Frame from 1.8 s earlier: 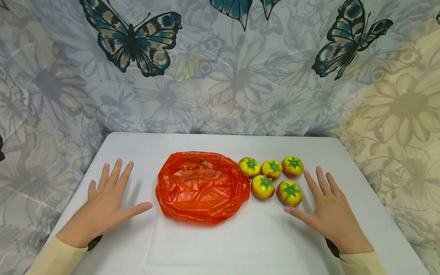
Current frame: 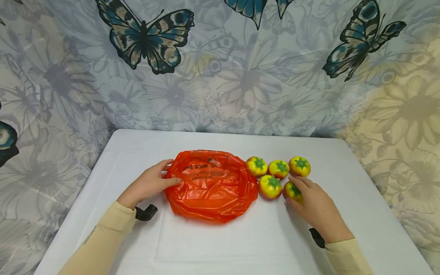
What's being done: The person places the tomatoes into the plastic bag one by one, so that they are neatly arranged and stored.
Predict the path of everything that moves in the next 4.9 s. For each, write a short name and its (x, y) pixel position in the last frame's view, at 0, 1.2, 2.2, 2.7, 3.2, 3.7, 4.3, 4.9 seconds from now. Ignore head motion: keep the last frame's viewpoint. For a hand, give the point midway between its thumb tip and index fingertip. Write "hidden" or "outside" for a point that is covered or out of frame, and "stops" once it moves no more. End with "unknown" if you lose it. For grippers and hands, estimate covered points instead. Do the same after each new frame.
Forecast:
yellow-red tomato: (294, 191) (247, 161) (192, 168) stops
right hand: (294, 189) (247, 161) (191, 167) (191, 167) (190, 168) (192, 167) (250, 177) (275, 186)

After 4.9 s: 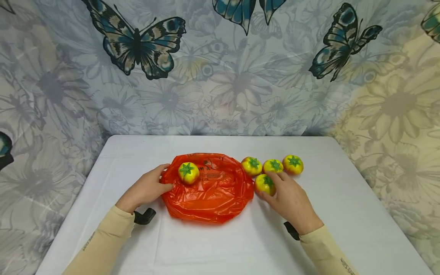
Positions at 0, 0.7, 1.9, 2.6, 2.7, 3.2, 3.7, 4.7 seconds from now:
yellow-red tomato: (266, 186) (264, 185) (235, 166) (210, 168) (210, 168) (209, 169) stops
right hand: (270, 184) (268, 185) (239, 167) (213, 168) (213, 168) (211, 170) stops

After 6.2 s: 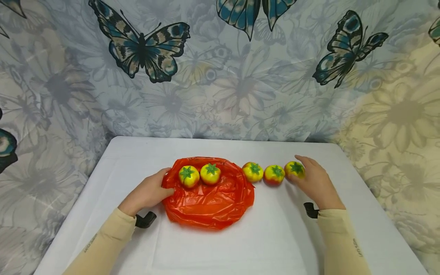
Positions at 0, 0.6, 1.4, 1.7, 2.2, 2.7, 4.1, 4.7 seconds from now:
yellow-red tomato: (295, 171) (294, 171) (298, 169) (289, 165) (242, 168) (206, 180) (186, 197) (187, 199)
right hand: (298, 167) (298, 168) (302, 167) (293, 165) (245, 169) (207, 181) (187, 199) (188, 200)

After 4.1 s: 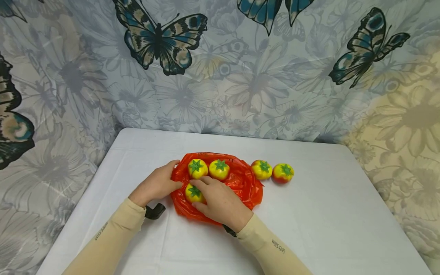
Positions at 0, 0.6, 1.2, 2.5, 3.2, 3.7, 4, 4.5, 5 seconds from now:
yellow-red tomato: (283, 173) (283, 173) (283, 173) (284, 173) (285, 167) (258, 169) (242, 174) (227, 186) (222, 193)
right hand: (197, 194) (198, 195) (238, 173) (286, 172) (287, 167) (258, 170) (242, 175) (228, 188) (222, 194)

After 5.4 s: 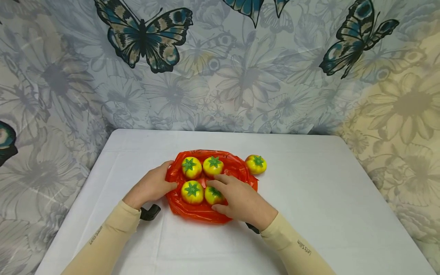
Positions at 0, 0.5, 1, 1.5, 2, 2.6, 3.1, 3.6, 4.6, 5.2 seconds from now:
right hand: (215, 198) (216, 202) (216, 203) (215, 203) (220, 190) (252, 158) (256, 159) (256, 161) (259, 158) (249, 159)

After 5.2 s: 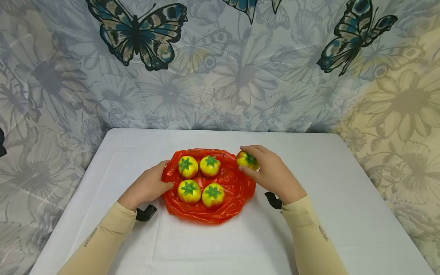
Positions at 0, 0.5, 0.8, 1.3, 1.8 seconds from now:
yellow-red tomato: (247, 160) (235, 169) (230, 173) (227, 175) (226, 176)
right hand: (246, 158) (233, 168) (228, 171) (225, 174) (225, 175)

